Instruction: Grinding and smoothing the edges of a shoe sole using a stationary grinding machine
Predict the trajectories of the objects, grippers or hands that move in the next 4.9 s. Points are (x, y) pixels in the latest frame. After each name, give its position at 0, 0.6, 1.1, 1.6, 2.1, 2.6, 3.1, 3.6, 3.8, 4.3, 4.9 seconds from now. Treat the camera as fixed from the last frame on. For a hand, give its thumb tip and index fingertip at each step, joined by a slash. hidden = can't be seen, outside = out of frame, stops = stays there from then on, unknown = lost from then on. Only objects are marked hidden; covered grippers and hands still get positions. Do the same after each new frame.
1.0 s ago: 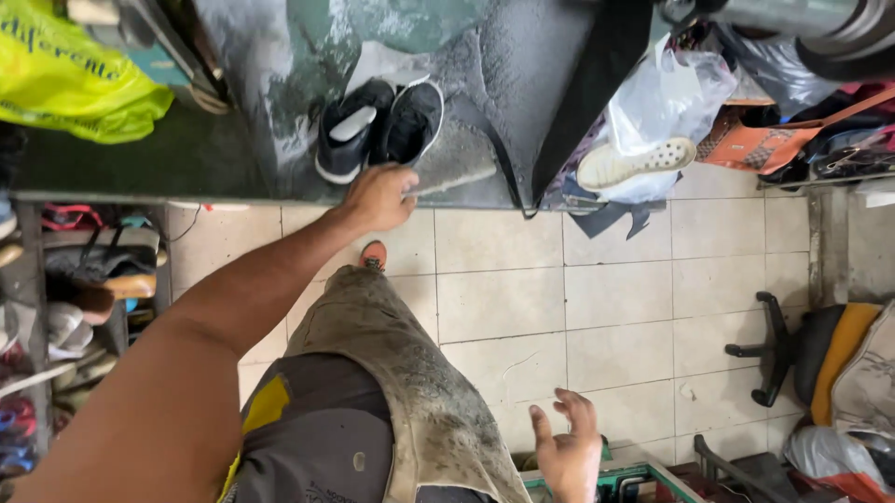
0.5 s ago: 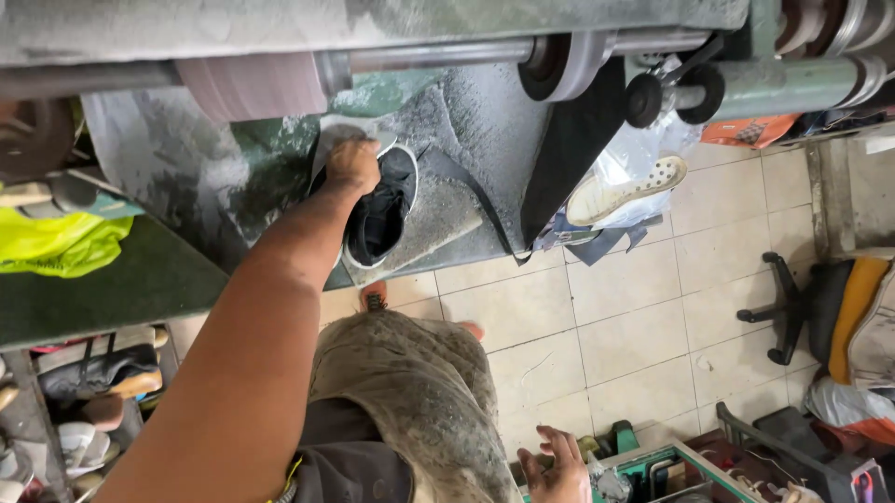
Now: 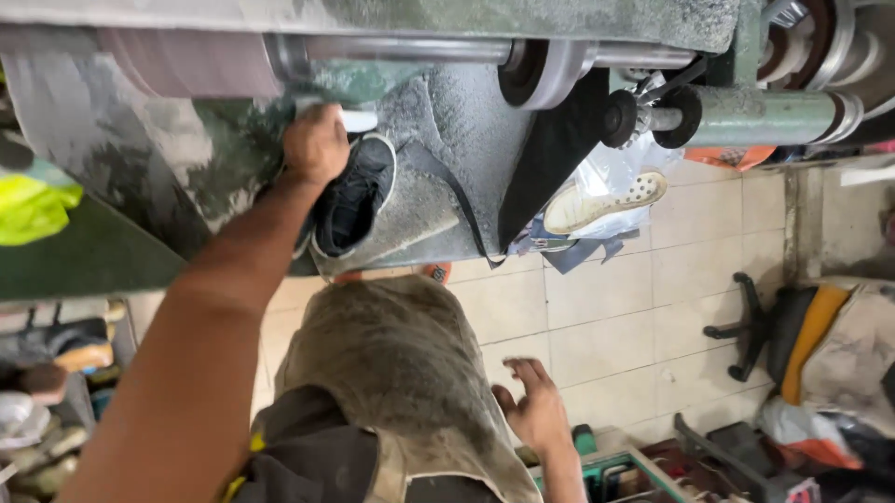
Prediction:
black sneaker with white trim: (291, 217) (291, 217) (247, 218) (305, 243) stops
black sneaker with white trim: (355, 196) (355, 196) (324, 220) (308, 252) stops
white rubber sole piece: (350, 120) (400, 289) (349, 267) (399, 273) (439, 315) (327, 259) (233, 268) (274, 200) (266, 169) (241, 123) (224, 205)
white textured sole piece: (281, 219) (281, 219) (281, 210) (360, 215) stops
brown sole-shaped backing board: hidden hidden (241, 210) (241, 210) (286, 181) (303, 217) (192, 245) (236, 188) (226, 162) (199, 122) (209, 172)
left hand: (337, 120)/(338, 115) (346, 279)/(326, 250) (267, 248)/(272, 242) (273, 238)/(244, 216) (269, 194)/(266, 189) (275, 250)/(277, 217) (233, 277)/(227, 238) (260, 214)/(246, 186) (257, 203)/(237, 190) (260, 191)/(252, 147) (221, 177)/(262, 179)
right hand: (499, 388)/(502, 364) (395, 302)/(402, 296) (358, 272)/(361, 261) (400, 274)/(402, 269) (436, 322)/(440, 318) (344, 273)/(321, 263) (240, 295)/(217, 285) (282, 235)/(272, 201) (277, 200)/(280, 167) (253, 141)/(257, 114) (235, 247)/(192, 207)

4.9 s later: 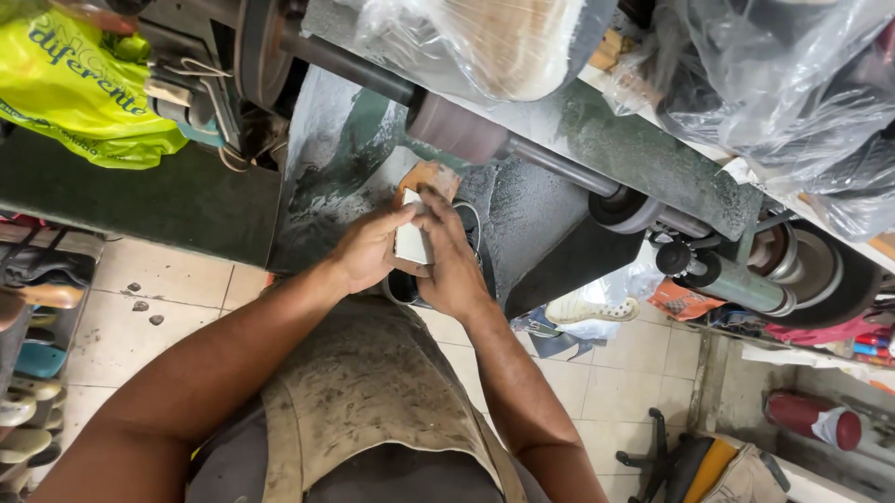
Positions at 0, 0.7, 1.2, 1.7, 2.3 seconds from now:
white rubber sole piece: (413, 229) (426, 222) (471, 204) (475, 192) (438, 230)
brown sole-shaped backing board: (422, 207) (432, 204) (461, 200) (463, 191) (446, 214)
left hand: (412, 209)/(432, 219) (429, 211)/(438, 215) (478, 258)/(488, 191) (485, 242)/(492, 185) (422, 203)/(432, 210)
right hand: (410, 261)/(415, 227) (421, 249)/(426, 213) (460, 222)/(474, 194) (469, 203)/(482, 176) (425, 276)/(442, 217)

